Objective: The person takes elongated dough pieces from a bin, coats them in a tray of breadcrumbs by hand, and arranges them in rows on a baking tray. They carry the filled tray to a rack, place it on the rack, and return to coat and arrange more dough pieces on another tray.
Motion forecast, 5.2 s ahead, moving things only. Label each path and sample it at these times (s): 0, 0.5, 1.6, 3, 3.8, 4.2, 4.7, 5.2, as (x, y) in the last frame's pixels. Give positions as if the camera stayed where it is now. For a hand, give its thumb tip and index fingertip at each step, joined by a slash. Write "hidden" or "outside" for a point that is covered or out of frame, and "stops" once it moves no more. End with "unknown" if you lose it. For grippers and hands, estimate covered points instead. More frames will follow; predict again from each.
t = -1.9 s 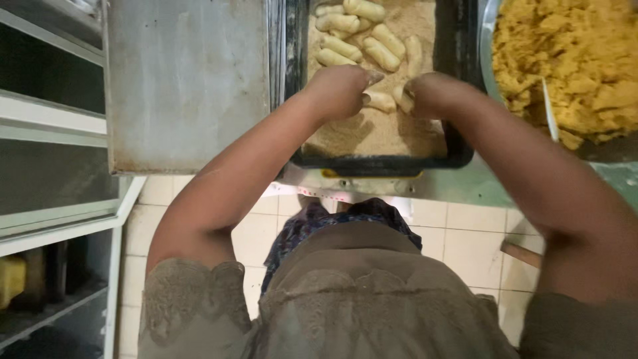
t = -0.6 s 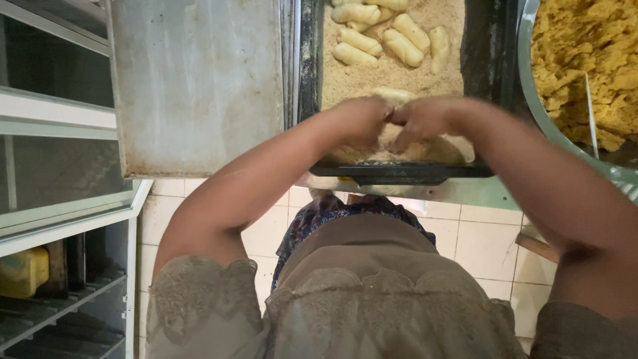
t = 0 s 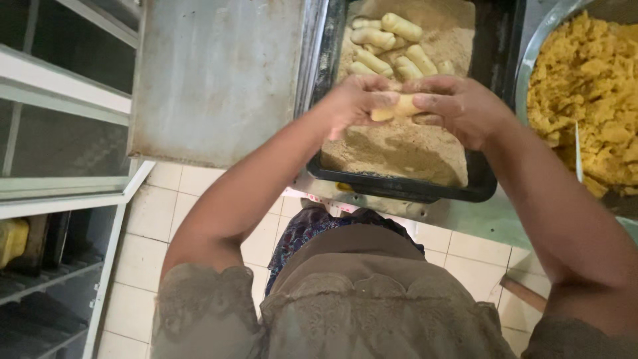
elongated dough piece: (397, 107) (431, 114) outside outside outside stops
elongated dough piece: (404, 113) (404, 113) (404, 113) (404, 113) (377, 149) (369, 148) (400, 108) (374, 56)
left hand: (395, 95)/(397, 93) (432, 131)/(435, 103) (218, 27)/(217, 8) (202, 21)/outside (362, 149)/(373, 140) (354, 150)/(351, 138) (387, 139)/(393, 128) (379, 85)/(381, 64)
right hand: (415, 98)/(410, 85) (448, 117)/(445, 95) outside outside (371, 169)/(375, 143) (365, 162)/(369, 144) (438, 102)/(426, 104) (391, 58)/(401, 34)

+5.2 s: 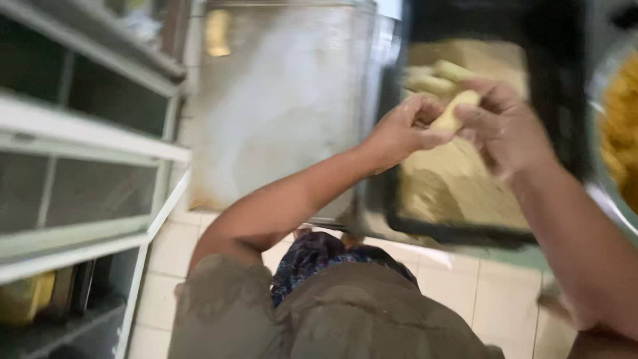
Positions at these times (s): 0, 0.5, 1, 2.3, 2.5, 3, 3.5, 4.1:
elongated dough piece: (454, 113) (251, 29) (259, 34) (251, 30) stops
elongated dough piece: hidden hidden hidden hidden hidden (442, 186) (473, 159) (490, 161)
left hand: (440, 130)/(438, 109) (287, 100)/(282, 72) (296, 83)/(284, 55) (365, 128)/(372, 102) (434, 173)/(443, 159) (416, 193)/(414, 178) (449, 184)/(456, 175) (461, 203)/(453, 155)
right hand: (458, 109)/(461, 83) (258, 22)/(260, 10) (270, 38)/(267, 13) (416, 104)/(420, 94) (451, 178)/(462, 167) (441, 205)/(442, 178) (506, 126)/(478, 144) (486, 169)/(490, 148)

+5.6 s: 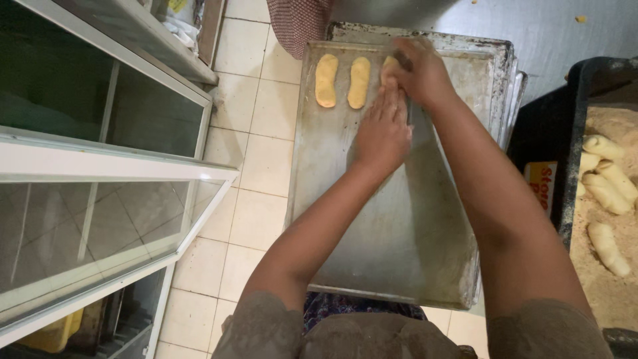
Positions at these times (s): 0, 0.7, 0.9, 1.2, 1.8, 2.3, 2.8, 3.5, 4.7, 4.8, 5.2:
elongated dough piece: (390, 76) (383, 87) (399, 87) stops
elongated dough piece: (608, 249) (608, 249) (608, 249) (597, 256) (578, 268) (634, 226) (551, 124) (429, 84) (419, 88) (431, 86) (425, 91)
left hand: (407, 126)/(396, 90) (390, 132)/(385, 84) (495, 168)/(503, 143) (575, 240)/(576, 237) (525, 272)/(535, 252) (588, 247)/(559, 223) (481, 163)/(484, 121) (436, 143)/(431, 107) (425, 149)/(429, 110) (455, 152)/(470, 111) (578, 211)/(595, 199)
right hand: (384, 65)/(387, 42) (379, 75)/(374, 43) (550, 122)/(552, 120) (552, 263)/(555, 248) (563, 253)/(533, 249) (627, 233)/(617, 211) (567, 119)/(567, 80) (426, 75)/(425, 54) unknown

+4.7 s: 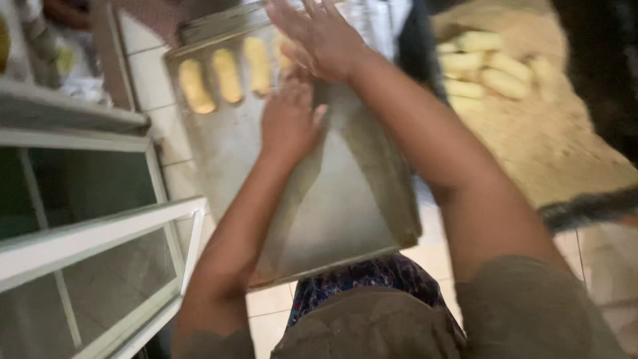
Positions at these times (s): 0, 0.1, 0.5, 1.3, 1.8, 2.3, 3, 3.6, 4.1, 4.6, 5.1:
elongated dough piece: hidden hidden hidden (496, 174) (506, 123) (529, 125) (328, 45) (329, 50) (322, 50) (317, 55) (317, 55)
elongated dough piece: hidden hidden hidden hidden hidden hidden (544, 143) (544, 143) (544, 143) (544, 143) (491, 153)
left hand: (324, 109)/(309, 72) (343, 102)/(334, 59) (480, 106)/(490, 88) (468, 176)/(476, 162) (512, 149)/(488, 144) (518, 148)/(517, 92) (350, 104)/(339, 67) (363, 92)/(345, 62) (355, 98)/(343, 67) (426, 129)/(436, 94) (468, 159)/(463, 148)

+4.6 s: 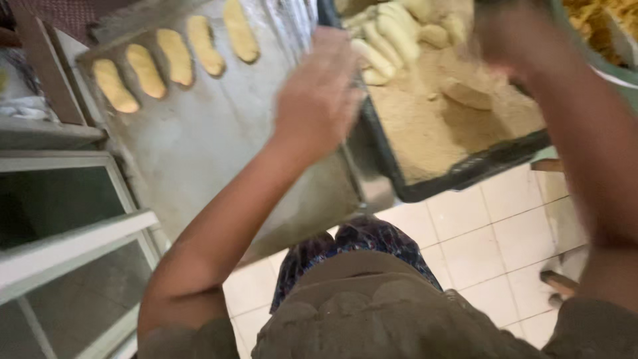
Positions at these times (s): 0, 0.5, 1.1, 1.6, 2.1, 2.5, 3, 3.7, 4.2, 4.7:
elongated dough piece: (467, 96) (427, 116) (437, 112) (437, 94) (383, 52) (167, 123) (170, 127) (173, 139) (139, 137) (138, 146)
left hand: (353, 99)/(355, 63) (412, 126)/(408, 116) (428, 130)/(423, 114) (423, 94)/(415, 88) (391, 89)/(368, 42) (197, 130)/(170, 116) (199, 141)/(178, 129) (208, 165)/(191, 149) (194, 145)/(183, 129) (394, 32)/(395, 31)

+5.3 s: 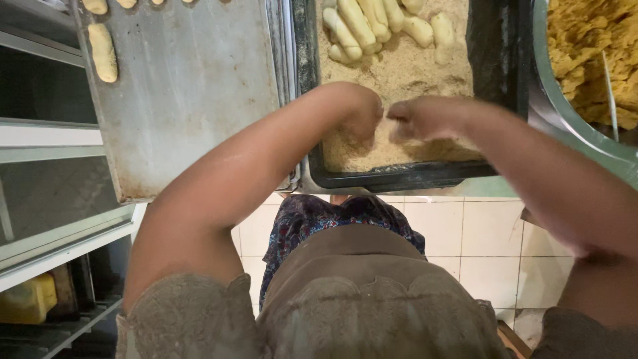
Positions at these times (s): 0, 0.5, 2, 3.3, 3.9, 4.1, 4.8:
elongated dough piece: (385, 130) (400, 127) (161, 32) (138, 41) (128, 44) stops
elongated dough piece: hidden hidden hidden (423, 99) (397, 119) (385, 120) (410, 75)
left hand: (367, 147)/(360, 131) (384, 145)/(394, 126) (194, 80)/(172, 49) (190, 90)/(173, 55) (383, 117)/(391, 108) (363, 118)/(370, 106) (394, 102)/(402, 88)
right hand: (389, 131)/(387, 116) (407, 85)/(403, 103) (162, 32)/(155, 22) (167, 53)/(145, 8) (400, 136)/(400, 117) (380, 140)/(384, 114) (424, 46)/(407, 74)

